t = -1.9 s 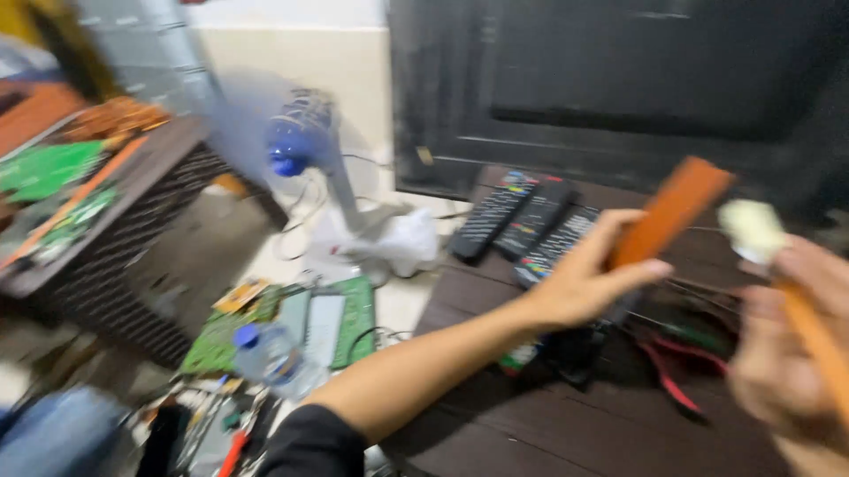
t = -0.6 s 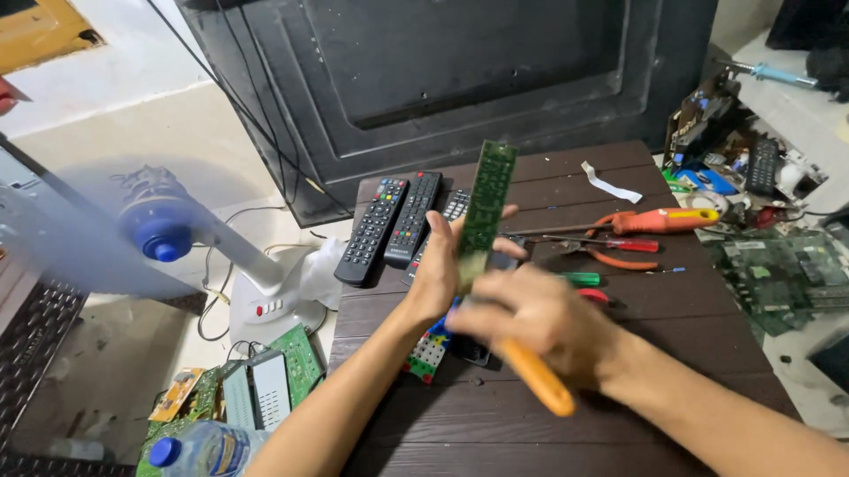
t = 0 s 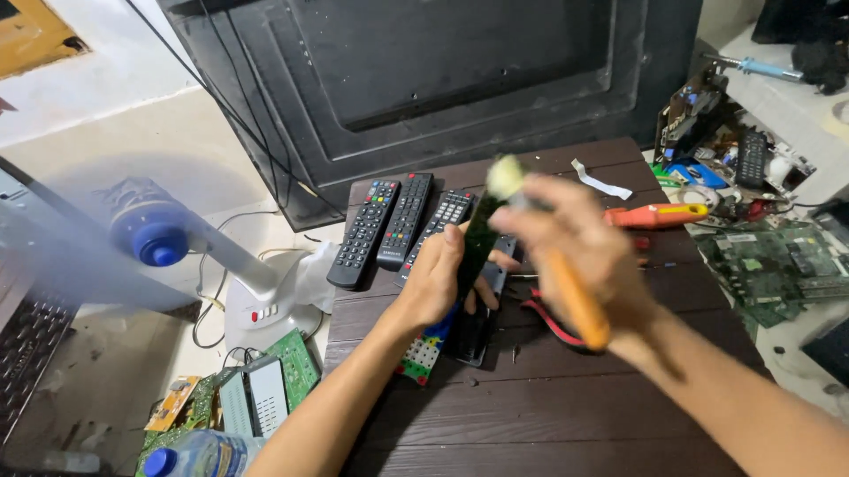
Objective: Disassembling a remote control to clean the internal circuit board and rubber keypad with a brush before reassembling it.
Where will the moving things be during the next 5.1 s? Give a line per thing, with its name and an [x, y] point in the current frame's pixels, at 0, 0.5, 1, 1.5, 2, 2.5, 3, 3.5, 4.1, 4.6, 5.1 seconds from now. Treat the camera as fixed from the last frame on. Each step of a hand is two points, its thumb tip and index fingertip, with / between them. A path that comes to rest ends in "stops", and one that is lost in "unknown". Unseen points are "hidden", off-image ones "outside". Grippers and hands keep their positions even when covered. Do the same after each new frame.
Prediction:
orange-handled paintbrush: [554, 260] [552, 266] [547, 280] [531, 298] [616, 213] [541, 244] [569, 240] [589, 227] [585, 225] [598, 231] [545, 262]
narrow green remote circuit board: [478, 241] [483, 236] [488, 226] [473, 220] [472, 219] [452, 215] [457, 226] [475, 258] [464, 252] [470, 248] [476, 244]
black remote casing shell: [479, 315] [479, 315] [479, 315] [479, 315] [479, 315] [479, 315] [479, 315] [479, 315] [479, 315] [476, 271] [458, 260]
left hand: [449, 225]/[505, 225] [458, 231]/[505, 220] [421, 241]/[507, 214] [406, 241]/[492, 223] [449, 228]/[477, 200] [472, 252]/[466, 221] [457, 238]/[438, 258] [500, 294]/[462, 269] [505, 298]/[466, 290] [485, 259]/[479, 254] [429, 199]/[491, 241]
right hand: [519, 244]/[500, 218] [522, 250]/[498, 233] [518, 265]/[498, 249] [500, 283]/[477, 269] [580, 196]/[574, 168] [512, 250]/[506, 239] [531, 234]/[530, 249] [548, 212]/[547, 236] [548, 213]/[547, 232] [562, 214]/[548, 206] [514, 262]/[507, 224]

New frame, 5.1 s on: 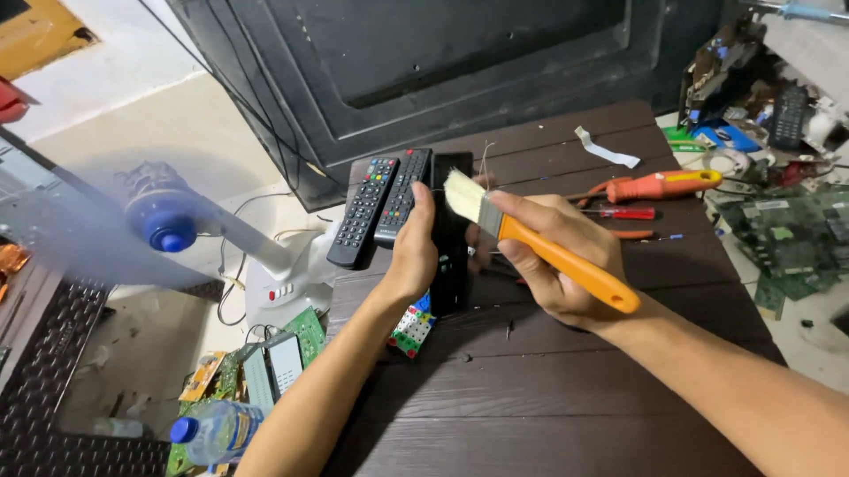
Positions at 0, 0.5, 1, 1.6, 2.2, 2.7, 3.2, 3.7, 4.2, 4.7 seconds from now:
orange-handled paintbrush: [533, 240] [490, 315] [509, 264] [471, 329] [506, 303] [508, 280] [536, 243] [566, 230] [525, 265] [516, 280]
black remote casing shell: [451, 238] [461, 229] [453, 239] [442, 229] [420, 243] [443, 243] [469, 248] [477, 248] [455, 256] [414, 257]
left hand: [419, 177]/[486, 219] [426, 188]/[486, 205] [422, 186]/[479, 218] [409, 182]/[473, 195] [401, 183]/[469, 191] [408, 183]/[482, 187] [426, 190]/[496, 223] [455, 190]/[502, 259] [451, 197]/[502, 222] [428, 194]/[504, 207]
right hand: [501, 240]/[494, 200] [467, 311]/[449, 295] [471, 269]/[463, 260] [445, 332]/[454, 324] [461, 310]/[463, 305] [468, 288]/[461, 281] [499, 246]/[485, 228] [523, 225]/[516, 224] [487, 267]/[482, 259] [477, 290]/[478, 286]

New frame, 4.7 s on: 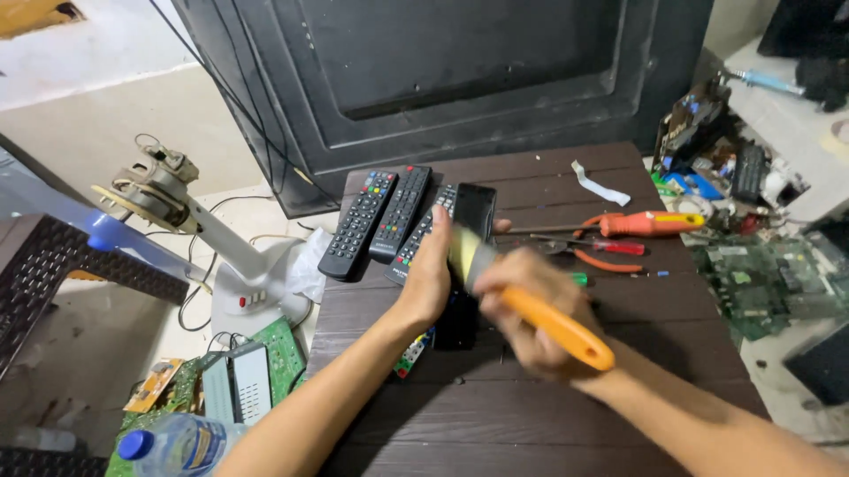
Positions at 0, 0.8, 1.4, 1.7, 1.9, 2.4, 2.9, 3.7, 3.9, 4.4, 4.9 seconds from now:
orange-handled paintbrush: [520, 299] [514, 300] [507, 319] [537, 271] [515, 316] [550, 275] [572, 260] [525, 312] [522, 305] [511, 311] [509, 318]
black remote casing shell: [464, 268] [461, 258] [458, 251] [457, 256] [460, 257] [467, 264] [473, 269] [463, 262] [459, 265] [454, 261] [451, 255]
left hand: [433, 209]/[504, 227] [439, 200]/[472, 205] [424, 206]/[465, 215] [431, 204]/[471, 217] [431, 200]/[464, 213] [448, 206]/[480, 225] [452, 212]/[504, 254] [425, 217]/[505, 221] [422, 213]/[496, 228] [403, 211]/[484, 206] [390, 209]/[478, 206]
right hand: [481, 307]/[481, 304] [477, 297]/[472, 294] [476, 327]/[473, 325] [500, 272]/[494, 267] [480, 314]/[485, 323] [516, 264]/[509, 258] [538, 246]/[527, 231] [487, 311]/[484, 301] [486, 310]/[483, 296] [480, 315]/[475, 303] [476, 321]/[477, 319]

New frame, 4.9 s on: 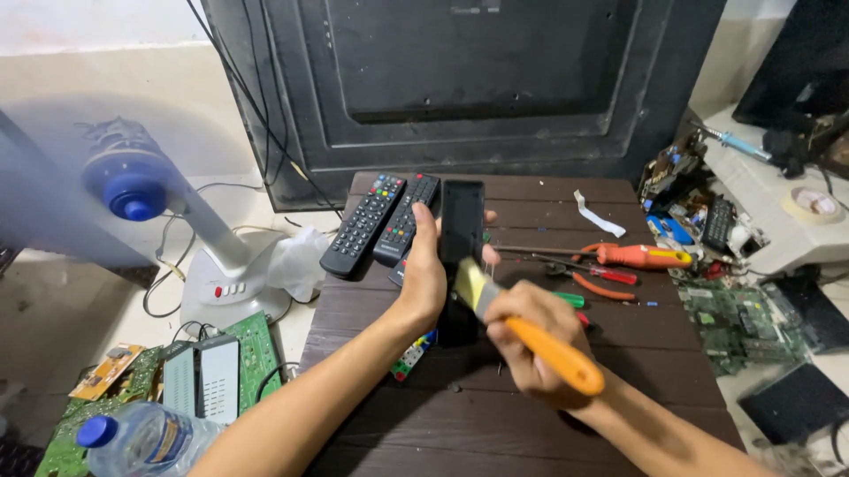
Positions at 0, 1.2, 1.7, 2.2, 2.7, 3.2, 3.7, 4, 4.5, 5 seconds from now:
orange-handled paintbrush: [520, 327] [516, 352] [520, 342] [535, 319] [528, 332] [533, 311] [531, 323] [534, 324] [578, 278] [516, 335]
black remote casing shell: [460, 262] [467, 266] [470, 264] [467, 270] [466, 269] [467, 270] [475, 277] [477, 280] [483, 284] [454, 260]
left hand: [409, 209]/[491, 219] [425, 209]/[497, 222] [430, 210]/[498, 224] [431, 214]/[498, 227] [425, 212]/[494, 224] [426, 215]/[501, 230] [416, 223]/[510, 231] [426, 221]/[516, 232] [461, 220]/[520, 250] [416, 206]/[474, 202]
right hand: [487, 328]/[488, 325] [481, 349]/[485, 352] [488, 342]/[490, 348] [500, 320]/[497, 321] [492, 329]/[490, 325] [499, 312]/[494, 306] [493, 325]/[491, 319] [495, 315]/[488, 310] [552, 262]/[542, 253] [482, 331]/[482, 329]

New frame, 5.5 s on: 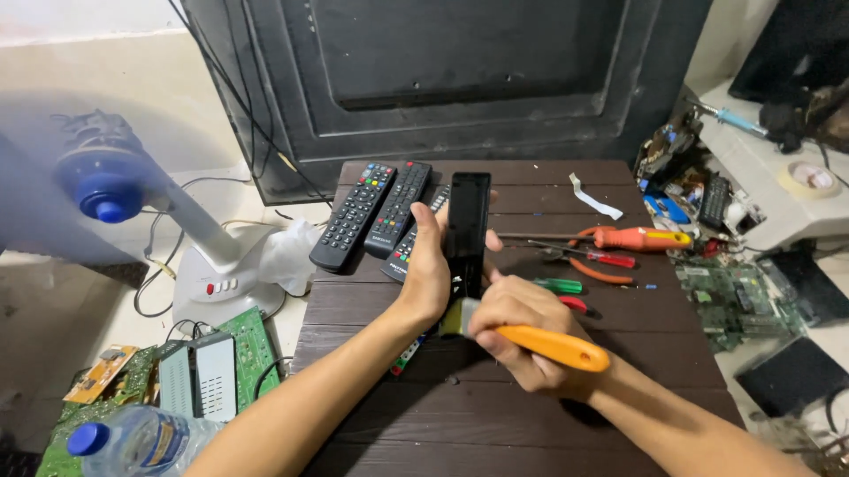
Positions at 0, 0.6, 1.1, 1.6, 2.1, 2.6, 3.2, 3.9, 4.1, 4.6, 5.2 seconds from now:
orange-handled paintbrush: [520, 335] [522, 316] [535, 279] [521, 324] [535, 293] [502, 349] [528, 299] [526, 301] [515, 344] [544, 288] [574, 271]
black remote casing shell: [464, 252] [461, 253] [471, 271] [463, 258] [471, 267] [469, 265] [466, 261] [469, 270] [470, 258] [476, 272] [481, 279]
left hand: [409, 209]/[489, 196] [415, 204]/[479, 192] [436, 212]/[504, 219] [434, 202]/[498, 239] [447, 210]/[499, 238] [445, 209]/[494, 203] [443, 206]/[492, 234] [444, 206]/[500, 216] [443, 205]/[497, 204] [447, 195]/[507, 243] [453, 218]/[509, 259]
right hand: [479, 337]/[478, 338] [484, 311]/[473, 303] [509, 268]/[495, 256] [492, 320]/[493, 326] [502, 289]/[500, 277] [475, 349]/[477, 355] [496, 293]/[485, 295] [499, 301]/[494, 296] [481, 353]/[486, 353] [515, 283]/[501, 279] [546, 259]/[533, 265]

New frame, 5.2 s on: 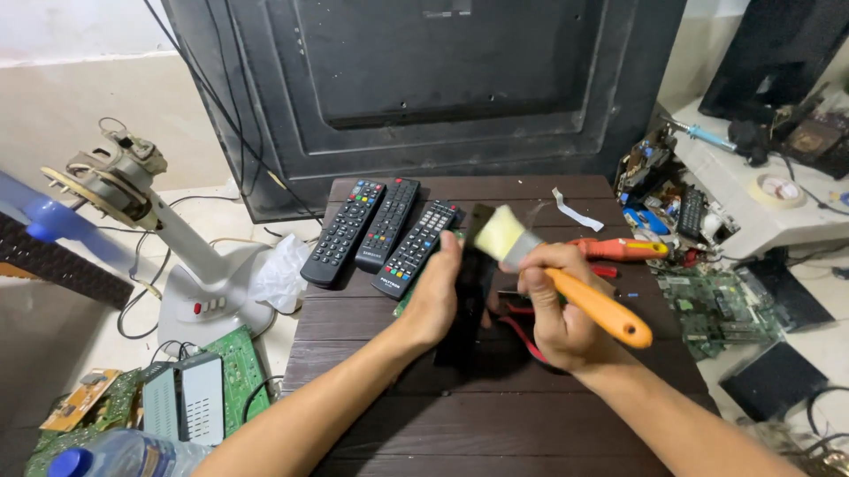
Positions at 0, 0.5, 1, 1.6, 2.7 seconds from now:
orange-handled paintbrush: [557, 278] [554, 279] [550, 301] [552, 298] [521, 333]
left hand: [440, 230]/[496, 268] [442, 232]/[502, 273] [436, 232]/[507, 255] [442, 232]/[508, 262] [431, 226]/[492, 243]
right hand: [530, 268]/[518, 274] [528, 272]/[514, 270] [515, 292]/[500, 299] [524, 289]/[511, 288] [491, 322]/[485, 325]

